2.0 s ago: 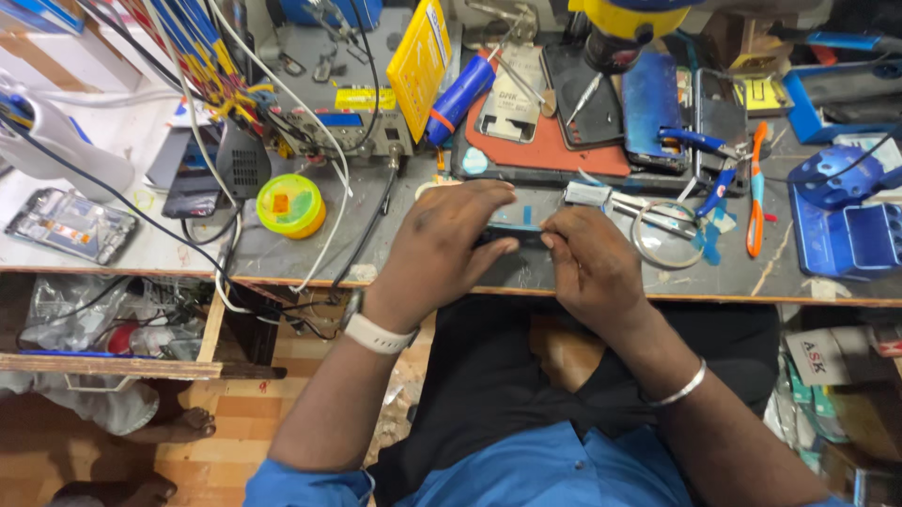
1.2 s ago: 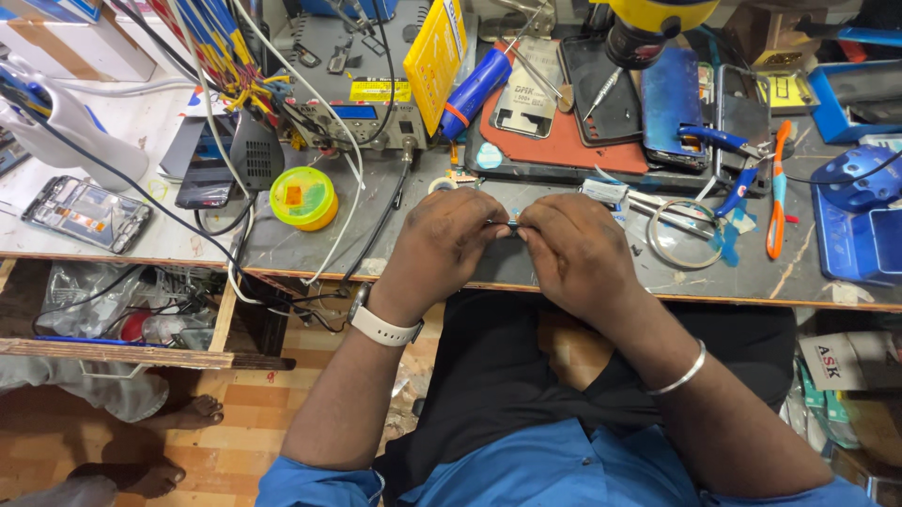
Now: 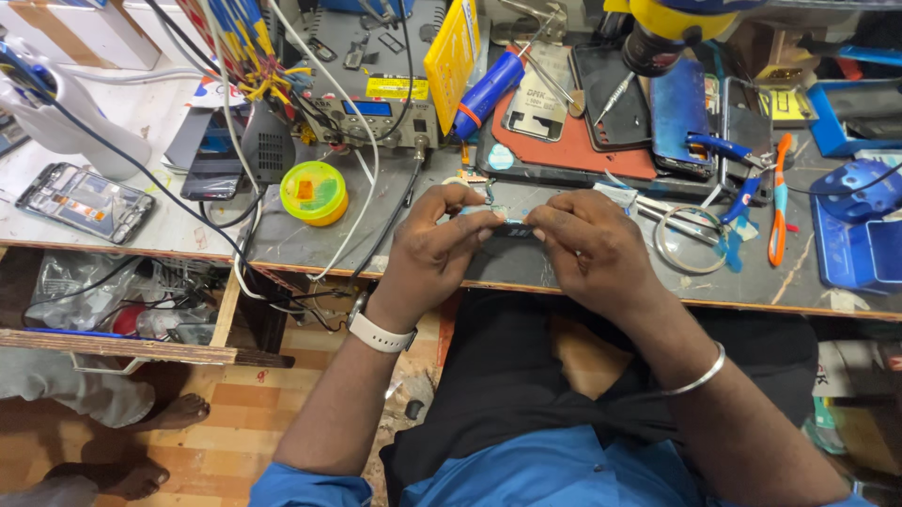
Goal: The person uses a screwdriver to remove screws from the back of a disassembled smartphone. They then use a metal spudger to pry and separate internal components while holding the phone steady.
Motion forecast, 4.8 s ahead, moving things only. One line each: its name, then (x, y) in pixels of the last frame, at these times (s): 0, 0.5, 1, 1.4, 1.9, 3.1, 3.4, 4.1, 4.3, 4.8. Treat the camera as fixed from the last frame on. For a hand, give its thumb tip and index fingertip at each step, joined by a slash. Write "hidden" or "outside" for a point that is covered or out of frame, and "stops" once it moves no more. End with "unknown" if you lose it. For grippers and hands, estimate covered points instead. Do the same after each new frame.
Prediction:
teal smartphone with exposed battery: (514, 228) (509, 226) (500, 223) (508, 223) (525, 212) (520, 220) (510, 249) (497, 280) stops
left hand: (485, 235)/(497, 217) (474, 224)/(483, 208) (479, 227)/(484, 211) (473, 242)/(447, 157) (477, 219)/(489, 191) (479, 214)/(491, 215) (486, 187)/(513, 203) (507, 211)/(505, 236) stops
right hand: (540, 233)/(532, 219) (541, 228)/(532, 215) (519, 228)/(510, 211) (548, 229)/(537, 219) (562, 260)/(631, 203) (579, 200)/(556, 217) (561, 217)/(541, 232) (552, 225)/(543, 248) (551, 227)/(544, 251) (548, 225)/(536, 241)

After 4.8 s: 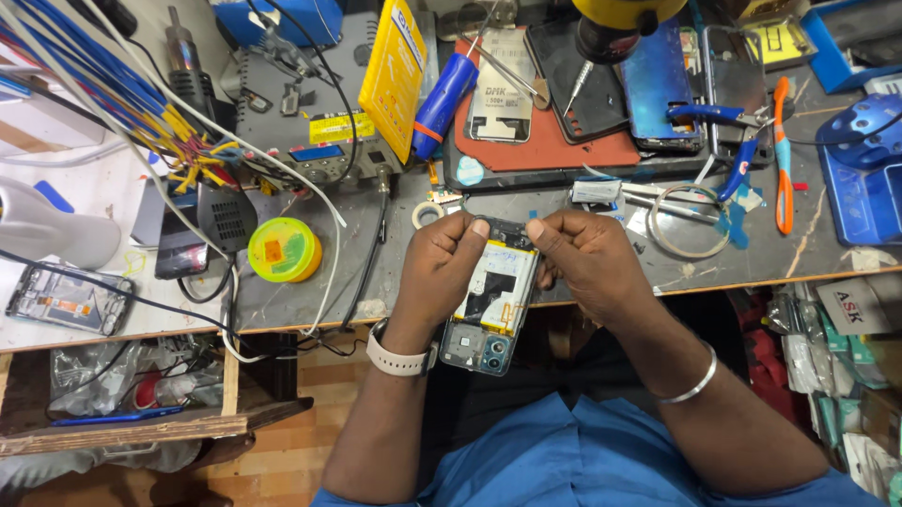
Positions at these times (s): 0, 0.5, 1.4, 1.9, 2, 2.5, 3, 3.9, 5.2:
teal smartphone with exposed battery: (490, 294) (492, 297) (496, 296) (494, 297) (494, 297) (493, 289) (492, 295) (546, 342) (510, 307)
left hand: (484, 226)/(488, 253) (487, 234)/(484, 258) (511, 243)/(489, 252) (508, 237)/(494, 246) (507, 237)/(494, 244) (499, 232)/(496, 237) (514, 232)/(501, 237) (578, 362)/(537, 358) (480, 246)/(470, 250)
right hand: (534, 230)/(525, 246) (540, 234)/(526, 239) (534, 234)/(534, 223) (524, 235)/(531, 225) (527, 232)/(535, 226) (561, 236)/(549, 217) (534, 241)/(528, 240) (586, 361)/(571, 321) (546, 282)/(528, 272)

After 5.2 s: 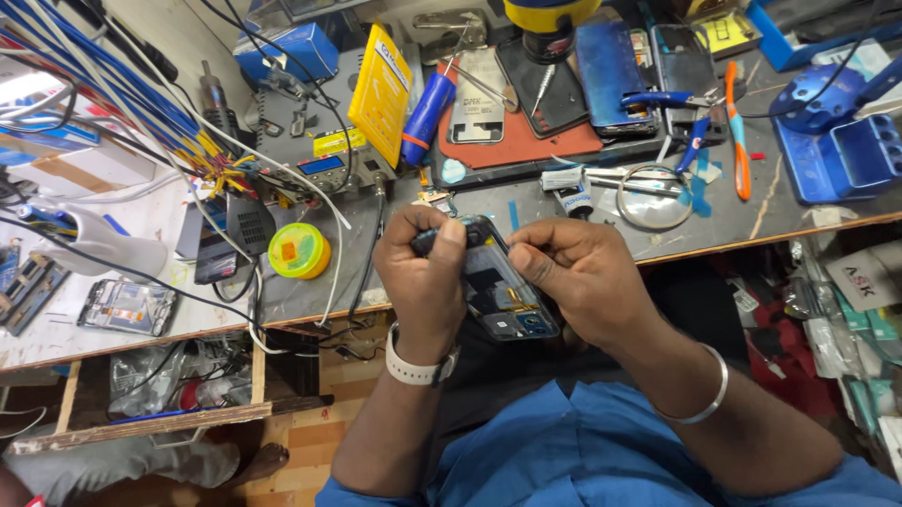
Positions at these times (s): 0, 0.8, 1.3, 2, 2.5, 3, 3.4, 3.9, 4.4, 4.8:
teal smartphone with exposed battery: (490, 282) (472, 283) (492, 276) (530, 271) (533, 284) (534, 286) (537, 289) (557, 376) (593, 438) (596, 449)
left hand: (457, 227)/(450, 233) (408, 227)/(418, 231) (401, 232)/(425, 221) (522, 279)/(493, 255) (519, 296)/(515, 274) (521, 295)/(517, 274) (512, 296)/(528, 270) (516, 348)/(525, 337) (551, 416)/(552, 426) (577, 437)/(575, 396)
right hand: (522, 258)/(508, 252) (523, 320)/(516, 295) (527, 294)/(528, 282) (556, 285)/(562, 267) (555, 294)/(560, 276) (554, 295)/(561, 282) (558, 296)/(561, 272) (589, 358)/(578, 340) (609, 415)/(609, 424) (605, 420)/(608, 427)

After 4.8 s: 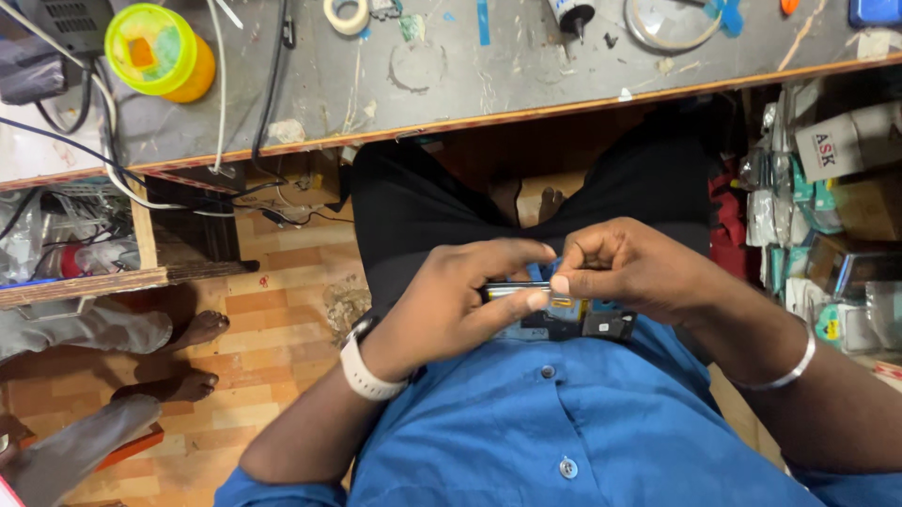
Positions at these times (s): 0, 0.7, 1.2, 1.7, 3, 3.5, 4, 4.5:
teal smartphone with exposed battery: (552, 313) (556, 310) (557, 310) (512, 29) (453, 60) (465, 59) (465, 57) (451, 63)
left hand: (538, 302)/(539, 259) (547, 300)/(544, 284) (542, 296)/(539, 283) (482, 19)/(470, 7) (429, 72)/(433, 44) (419, 89)/(447, 53) (414, 86)/(445, 50) (420, 79)/(418, 55)
right hand: (563, 284)/(564, 291) (565, 287)/(565, 295) (597, 278)/(586, 290) outside (481, 60)/(483, 49) stops

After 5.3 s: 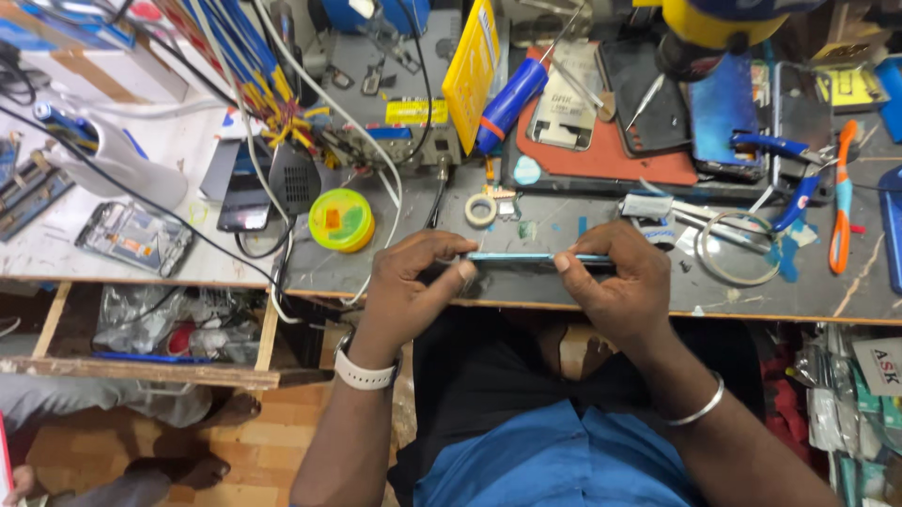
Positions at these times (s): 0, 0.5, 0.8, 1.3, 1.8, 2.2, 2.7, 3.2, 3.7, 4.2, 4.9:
teal smartphone with exposed battery: (540, 259) (539, 258) (538, 258) (544, 246) (551, 288) (531, 250) (534, 234) (521, 235) (527, 234) (526, 233) (528, 220)
silver precision screwdriver: (644, 101) (644, 101) (644, 101) (644, 101) (644, 101) (644, 101) (644, 101) (644, 101) (650, 97) (697, 103) (657, 194)
left hand: (471, 268)/(471, 247) (491, 263)/(479, 233) (502, 253)/(495, 245) (498, 236)/(506, 215) (538, 260)/(545, 257) (507, 237)/(515, 232) (511, 226)/(497, 165) (503, 218)/(486, 171) (511, 220)/(496, 168) (510, 216)/(497, 169) (527, 260)/(483, 161)
right hand: (562, 259)/(578, 255) (562, 257)/(577, 253) (560, 258)/(577, 254) (542, 215)/(577, 215) (531, 249)/(542, 217) (573, 229)/(601, 184) (562, 251)/(545, 245) (737, 255)/(747, 232) (630, 84)/(670, 69) (700, 79)/(695, 96) (635, 198)/(675, 167)

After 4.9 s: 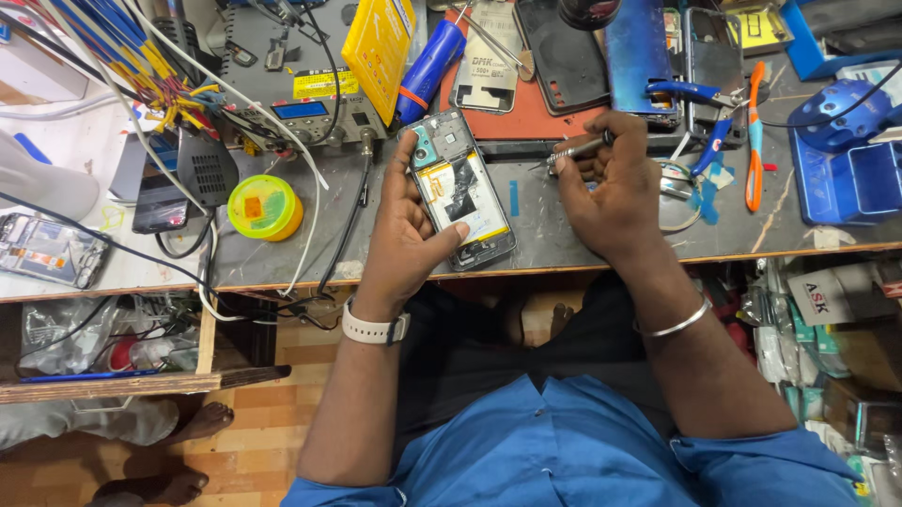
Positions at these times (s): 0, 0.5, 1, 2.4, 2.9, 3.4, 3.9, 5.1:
silver precision screwdriver: (578, 149) (576, 151) (569, 210) (573, 213) (561, 212) (553, 214) (548, 216) (522, 208)
left hand: (464, 230)/(408, 133) (476, 247)/(460, 160) (479, 243)/(463, 165) (470, 215)/(392, 137) (488, 244)/(419, 136) (488, 246)/(421, 134) (490, 245)/(430, 137) (488, 243)/(440, 139)
right hand: (563, 157)/(596, 122) (570, 157)/(603, 132) (568, 215)/(606, 186) (567, 223)/(606, 191) (560, 223)/(591, 187) (553, 223)/(581, 188) (546, 224)/(573, 190) (517, 217)/(523, 178)

